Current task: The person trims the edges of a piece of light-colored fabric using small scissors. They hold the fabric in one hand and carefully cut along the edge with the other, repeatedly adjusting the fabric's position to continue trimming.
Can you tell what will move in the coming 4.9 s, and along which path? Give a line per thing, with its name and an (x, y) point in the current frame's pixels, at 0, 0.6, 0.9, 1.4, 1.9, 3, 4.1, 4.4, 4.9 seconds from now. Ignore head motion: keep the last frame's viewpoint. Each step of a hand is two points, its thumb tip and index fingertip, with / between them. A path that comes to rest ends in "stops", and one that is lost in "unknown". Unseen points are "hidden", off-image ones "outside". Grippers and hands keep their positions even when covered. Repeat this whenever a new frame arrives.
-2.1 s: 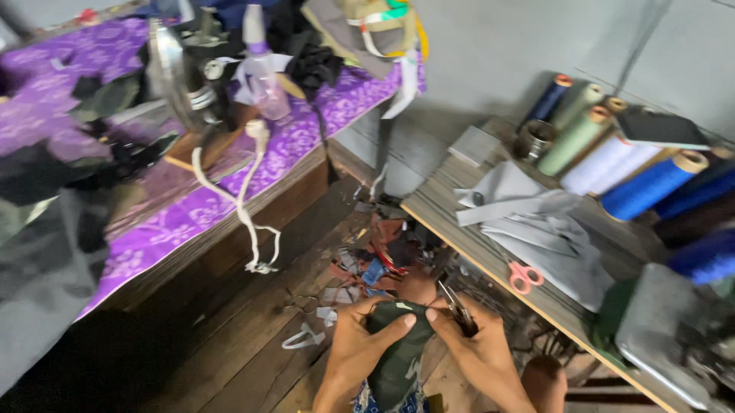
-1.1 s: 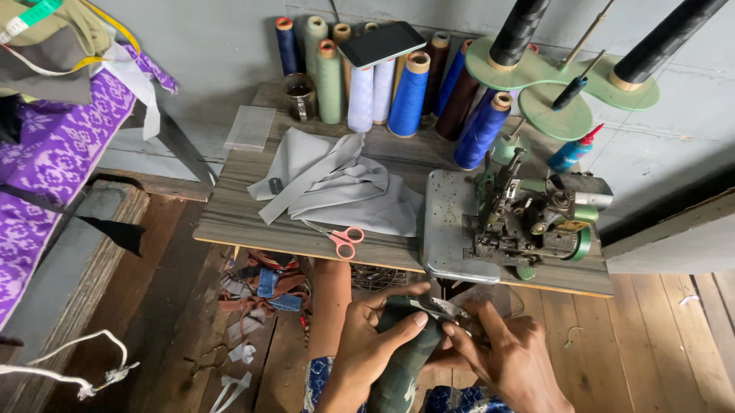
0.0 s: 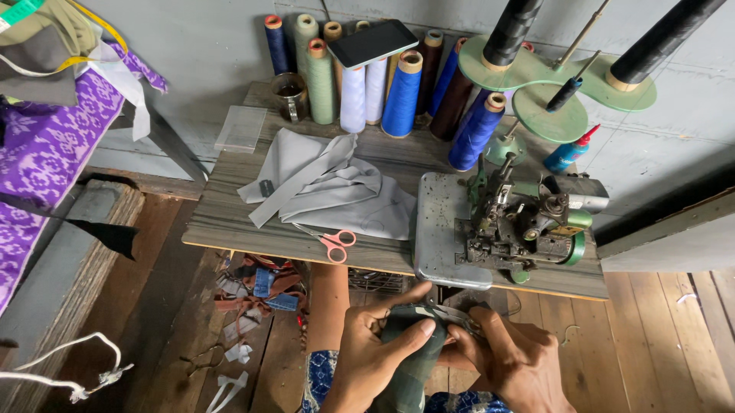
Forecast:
left hand: (432, 325)/(429, 288) (439, 325)/(438, 287) (433, 324)/(432, 288) (428, 323)/(423, 323) (431, 326)/(428, 335) (436, 330)/(433, 337) (435, 336)/(442, 337) stops
right hand: (453, 331)/(471, 318) (461, 341)/(480, 318) (461, 337)/(471, 323) (453, 343)/(472, 320) (451, 340)/(468, 324) (467, 334)/(479, 324) (461, 339)/(473, 328) (462, 346)/(475, 323) (458, 338)/(473, 329)

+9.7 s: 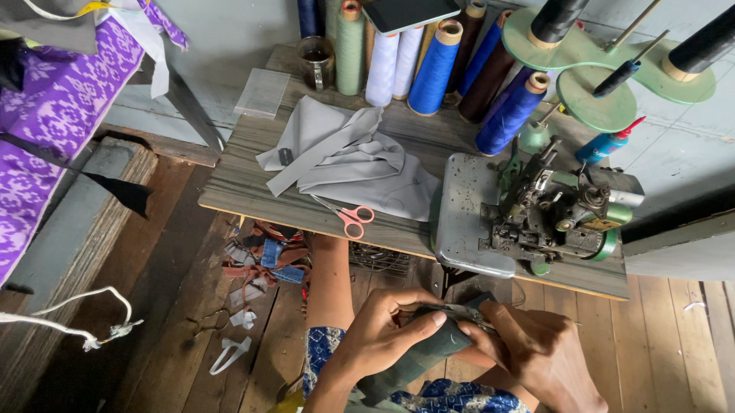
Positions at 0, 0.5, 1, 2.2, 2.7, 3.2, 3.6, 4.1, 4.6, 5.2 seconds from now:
green camouflage fabric piece with pale reverse: (421, 353) (423, 353) (423, 351) (422, 355) (427, 356) (429, 353) (431, 342) (431, 319) (424, 316) (423, 296)
metal thread snips: (471, 315) (472, 316) (478, 312) (469, 315) (468, 315) (470, 315) (509, 301) (489, 308) (489, 310) (472, 318)
left hand: (443, 317)/(450, 316) (447, 320)/(453, 317) (446, 315)/(455, 313) (444, 321)/(453, 321) (446, 323)/(454, 328) (447, 322)/(455, 325) (439, 316)/(448, 321) (429, 296)/(432, 303) (423, 295)/(423, 291) (407, 294)/(417, 301)
right hand: (469, 327)/(485, 316) (472, 328)/(485, 320) (479, 327)/(493, 313) (466, 329)/(483, 311) (468, 325)/(488, 325) (465, 326)/(483, 316) (489, 309)/(495, 301) (449, 319)/(465, 335) (453, 312)/(456, 324) (431, 315)/(429, 308)

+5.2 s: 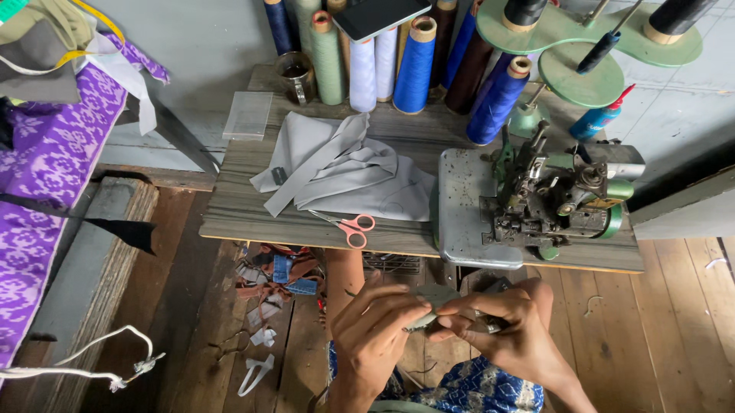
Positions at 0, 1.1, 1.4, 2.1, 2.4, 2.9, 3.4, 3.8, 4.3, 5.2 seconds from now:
green camouflage fabric piece with pale reverse: (432, 303) (420, 316) (416, 323) (416, 341) (419, 344) (420, 347) (421, 345) (418, 338) (418, 338) (419, 344)
metal thread snips: (485, 319) (448, 302) (471, 291) (461, 303) (461, 303) (462, 306) (461, 307) (468, 302) (461, 305) (459, 311)
left hand: (416, 304)/(426, 310) (433, 313)/(405, 269) (413, 302)/(415, 298) (422, 316)/(430, 295) (423, 323)/(433, 290) (424, 322)/(416, 263) (420, 322)/(412, 260) (420, 319)/(409, 258) (420, 320)/(409, 254) (425, 320)/(409, 252)
right hand: (443, 321)/(440, 314) (424, 300)/(408, 294) (439, 298)/(436, 292) (453, 321)/(465, 300) (453, 323)/(466, 301) (454, 319)/(476, 312) (453, 317)/(474, 317) (464, 316)/(476, 299) (449, 312)/(479, 313) (451, 319)/(491, 327)

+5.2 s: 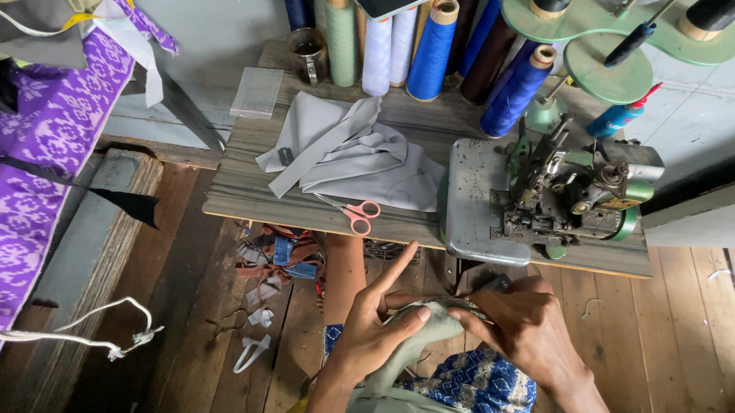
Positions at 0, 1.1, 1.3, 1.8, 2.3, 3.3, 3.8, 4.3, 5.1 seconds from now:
metal thread snips: (464, 305) (461, 307) (460, 308) (460, 308) (459, 307) (458, 307) (481, 296) (473, 300) (456, 305)
left hand: (430, 312)/(417, 242) (429, 310)/(422, 242) (430, 311)/(423, 242) (431, 313)/(425, 246) (423, 307)/(423, 245) (424, 308)/(426, 243) (420, 303)/(421, 243) (432, 309)/(435, 296) (434, 313)/(438, 310)
right hand: (456, 312)/(496, 323) (451, 316)/(487, 321) (453, 316)/(485, 323) (452, 319)/(481, 319) (454, 316)/(492, 325) (445, 315)/(476, 317) (462, 308)/(475, 305) (449, 305)/(460, 314) (448, 315)/(465, 303)

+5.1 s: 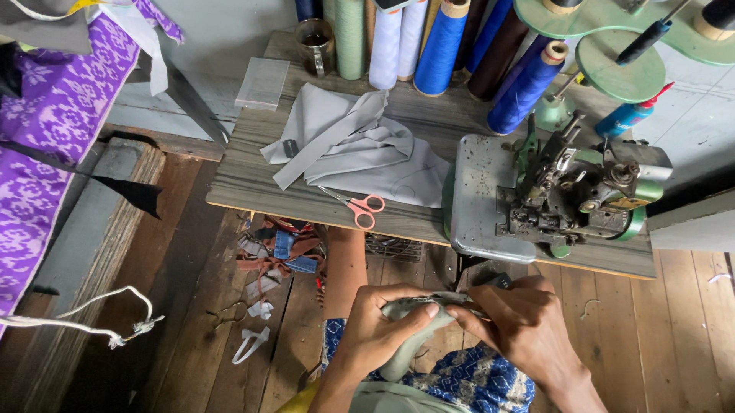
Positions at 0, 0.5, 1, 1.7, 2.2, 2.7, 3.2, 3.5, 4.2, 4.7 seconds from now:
metal thread snips: (459, 301) (467, 305) (465, 305) (467, 306) (470, 305) (466, 305) (466, 305) (475, 291) (501, 289) (482, 286)
right hand: (452, 310)/(469, 298) (462, 319)/(479, 301) (459, 317)/(475, 308) (454, 312)/(481, 315) (465, 319)/(482, 303) (458, 315)/(473, 306) (455, 313)/(476, 306) (466, 309)/(478, 306) (462, 286)/(466, 296) (455, 294)/(475, 318)

